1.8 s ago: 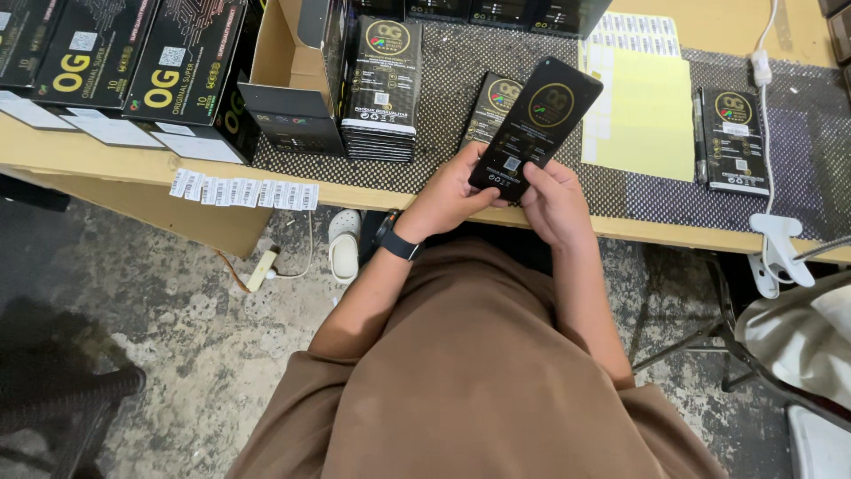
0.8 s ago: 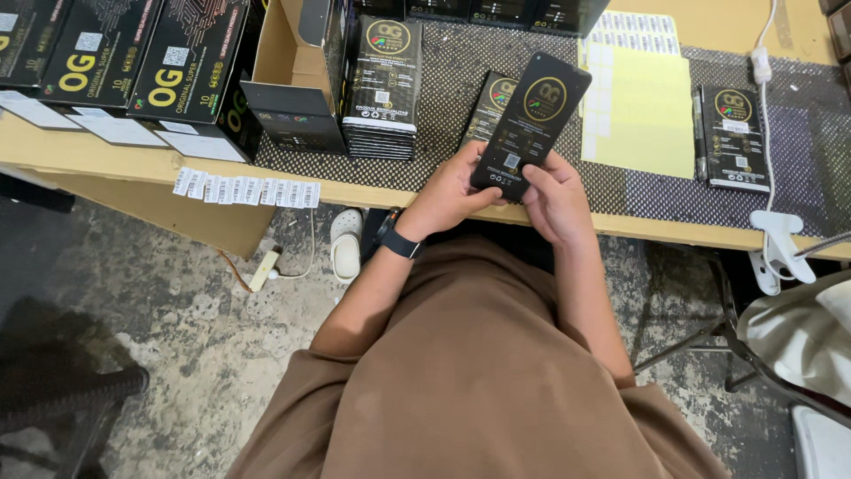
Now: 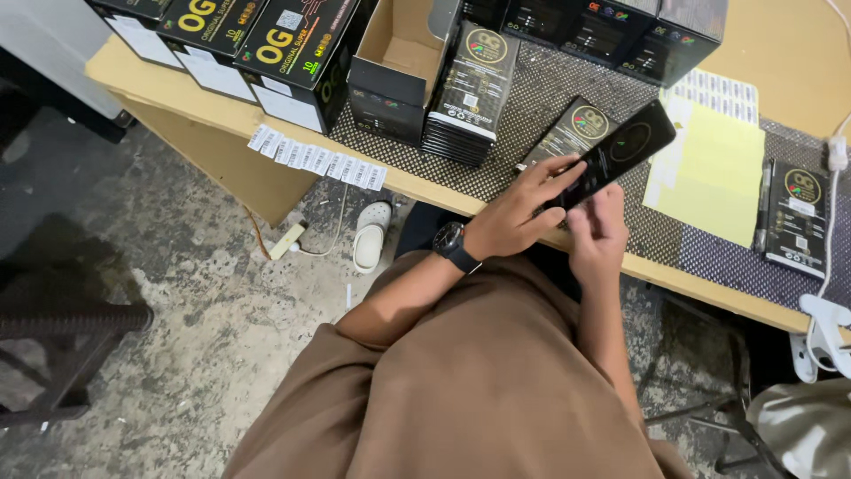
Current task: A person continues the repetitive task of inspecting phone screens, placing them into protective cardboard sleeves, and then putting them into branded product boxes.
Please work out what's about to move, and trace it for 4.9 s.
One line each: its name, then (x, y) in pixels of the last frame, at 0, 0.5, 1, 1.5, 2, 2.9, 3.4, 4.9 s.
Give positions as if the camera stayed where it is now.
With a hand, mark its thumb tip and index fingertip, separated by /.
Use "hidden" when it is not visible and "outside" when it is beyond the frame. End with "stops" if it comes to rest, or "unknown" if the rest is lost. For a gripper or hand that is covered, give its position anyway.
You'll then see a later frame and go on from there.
phone screen with black printed film and orange flex cable: (605, 160) (551, 133) (568, 141) (560, 155) (595, 174) (596, 177) (602, 199) (567, 154)
small white barcode sticker: (378, 178) (378, 178) (378, 178) (416, 164) (653, 207) (595, 179) (598, 198) (564, 154)
left hand: (564, 210)/(588, 164) (522, 203)/(539, 162) (518, 237)/(529, 200) (513, 248)/(523, 223) (552, 233)/(585, 213) (557, 233)/(585, 202) (557, 251)/(590, 213) (540, 205)/(557, 168)
right hand: (576, 207)/(587, 177) (573, 219)/(578, 198) (430, 202)/(399, 194) (475, 205)/(425, 178) (653, 204)/(678, 198) (610, 152)/(704, 126) (604, 162)/(712, 130) (569, 237)/(607, 191)

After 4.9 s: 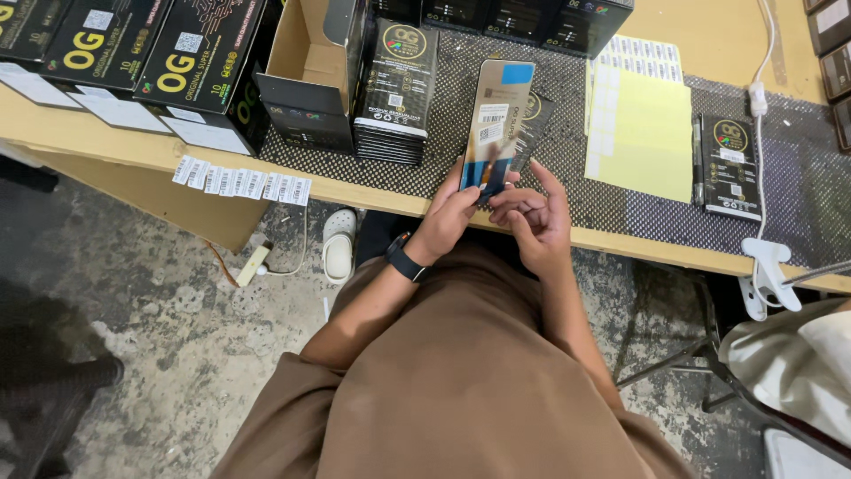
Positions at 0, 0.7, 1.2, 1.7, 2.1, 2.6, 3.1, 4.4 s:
phone screen with black printed film and orange flex cable: (496, 130) (523, 131) (528, 131) (531, 132) (561, 143) (625, 147) (643, 155) (592, 151)
black OG cardboard sleeve: (529, 122) (529, 122) (529, 122) (529, 122) (529, 122) (511, 127) (526, 153) (536, 167)
small white barcode sticker: (491, 132) (522, 127) hidden hidden hidden hidden hidden hidden
left hand: (479, 186)/(489, 146) (502, 195)/(513, 140) (504, 195)/(520, 133) (498, 189)/(522, 130) (515, 189)/(539, 148) (515, 201)/(526, 153) (516, 190)/(502, 133) (520, 206)/(519, 136)
right hand: (512, 214)/(541, 162) (514, 207)/(539, 162) (517, 207)/(538, 163) (517, 209)/(542, 159) (523, 201)/(545, 158) (590, 178)/(610, 157) (615, 179)/(634, 166) (590, 206)/(630, 152)

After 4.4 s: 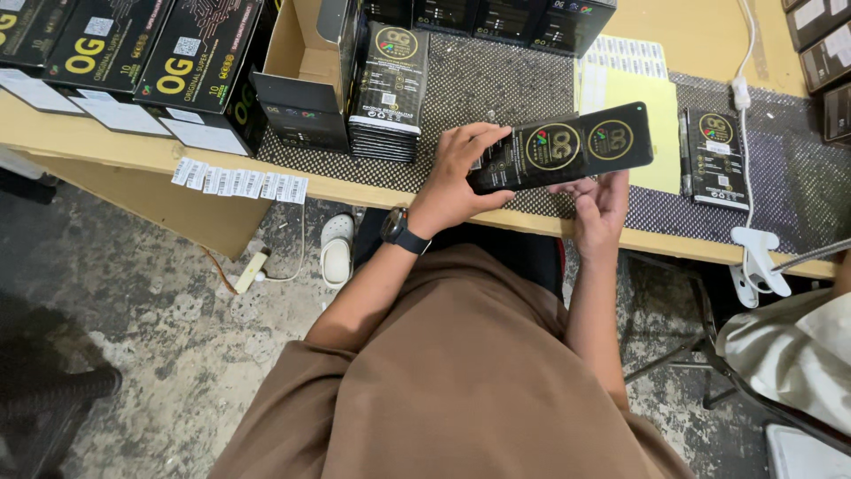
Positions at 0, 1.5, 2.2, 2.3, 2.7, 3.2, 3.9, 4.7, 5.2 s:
black OG cardboard sleeve: (528, 157) (575, 108) (621, 155) (624, 156) (629, 146) stops
black OG cardboard sleeve: (391, 76) (391, 76) (393, 87) (399, 92) (435, 138) (537, 170) (523, 166) (523, 159) (503, 138)
phone screen with black printed film and orange flex cable: hidden hidden hidden hidden hidden hidden hidden (635, 184) (616, 163)
left hand: (514, 198)/(511, 129) (464, 176)/(477, 123) (399, 146)/(408, 125) (399, 149)/(407, 129) (424, 172)/(424, 166) (519, 200)/(518, 122) (500, 190)/(502, 130) (498, 189)/(489, 118) (486, 179)/(485, 122)
right hand: (582, 197)/(619, 144) (587, 180)/(613, 124) (585, 195)/(634, 170) (593, 191)/(637, 173) (597, 191)/(603, 180) (586, 174)/(602, 179) (583, 183)/(586, 183) (663, 204)/(656, 204) (650, 195)/(644, 196)

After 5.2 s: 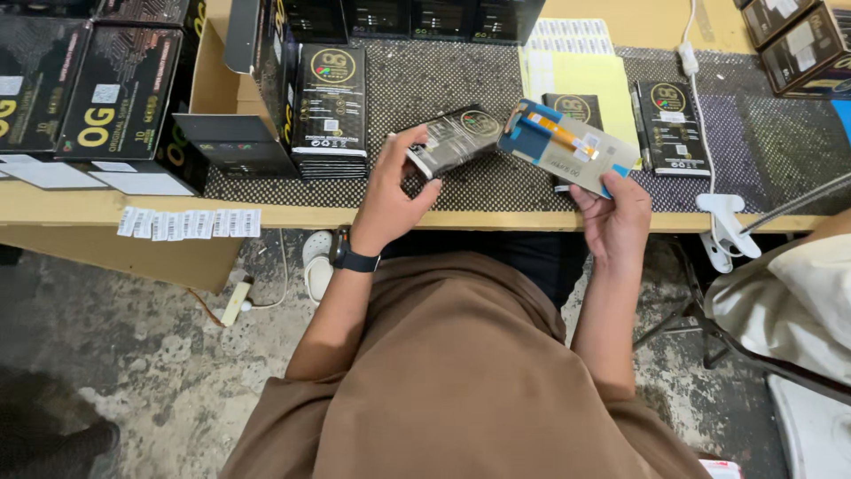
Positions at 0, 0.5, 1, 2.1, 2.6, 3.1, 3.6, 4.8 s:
black OG cardboard sleeve: (449, 140) (445, 129) (441, 126) (467, 108) stops
phone screen with black printed film and orange flex cable: (569, 148) (542, 153) (546, 178) (469, 109) (436, 115) (433, 117) (436, 116) (425, 113)
left hand: (438, 184)/(427, 127) (438, 190)/(445, 161) (456, 189)/(456, 165) (449, 194)/(448, 118) (448, 203)/(432, 122) (439, 169)/(426, 120) (441, 170)/(429, 119) (427, 162)/(412, 116)
right hand: (607, 175)/(602, 177) (587, 175)/(582, 179) (597, 176)/(587, 183) (517, 165)/(485, 187) (448, 193)/(450, 200) (445, 192)/(444, 189) (444, 197)/(445, 197) (456, 247)/(452, 234)

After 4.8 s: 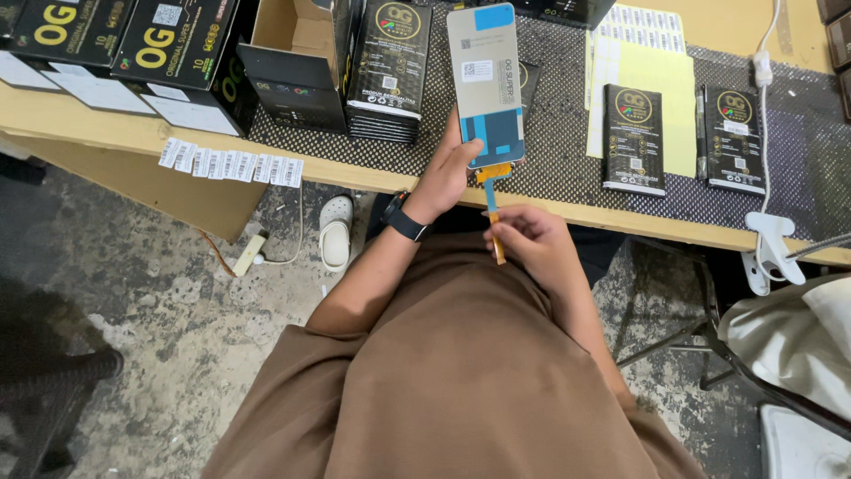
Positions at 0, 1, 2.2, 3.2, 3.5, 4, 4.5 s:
phone screen with black printed film and orange flex cable: (487, 85) (508, 98) (514, 108) (510, 94) (509, 92) (507, 95) (516, 113)
left hand: (478, 137)/(471, 87) (483, 145)/(484, 94) (501, 169)/(507, 115) (506, 157)/(481, 85) (506, 152)/(485, 78) (501, 155)/(485, 80) (481, 163)/(493, 104)
right hand: (494, 229)/(491, 215) (510, 193)/(516, 167) (531, 147)/(554, 100) (496, 172)/(546, 116) (509, 175)/(543, 131) (523, 176)/(534, 144) (513, 177)/(515, 160)

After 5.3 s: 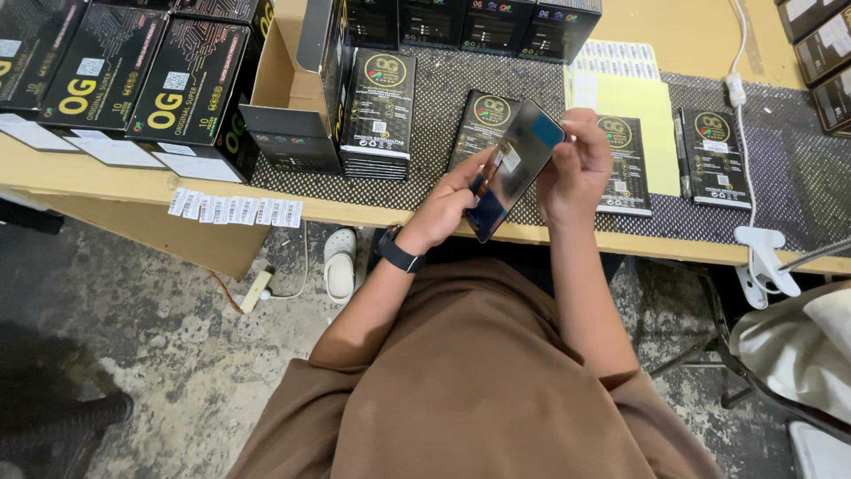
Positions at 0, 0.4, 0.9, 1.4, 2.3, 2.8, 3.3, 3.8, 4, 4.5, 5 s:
phone screen with black printed film and orange flex cable: (513, 169) (516, 171) (520, 159) (522, 159) (537, 168) (531, 188) (526, 202) (532, 179) (544, 165) (542, 167) (518, 138)
left hand: (475, 204)/(497, 147) (478, 203)/(503, 144) (483, 197)/(499, 140) (530, 241)/(521, 147) (534, 250)/(546, 235) (544, 212)/(549, 202) (551, 148)/(555, 132) (533, 216)/(538, 171) (515, 220)/(520, 197) (494, 192)/(512, 188) (469, 176)/(472, 173)
right hand: (561, 143)/(565, 129) (573, 146)/(547, 106) (576, 128)/(579, 112) (523, 165)/(545, 128) (535, 175)/(527, 125) (534, 190)/(529, 128) (518, 205)/(521, 131) (528, 176)/(541, 124) (536, 171)/(542, 127) (551, 161)/(559, 127) (592, 146)/(581, 129)

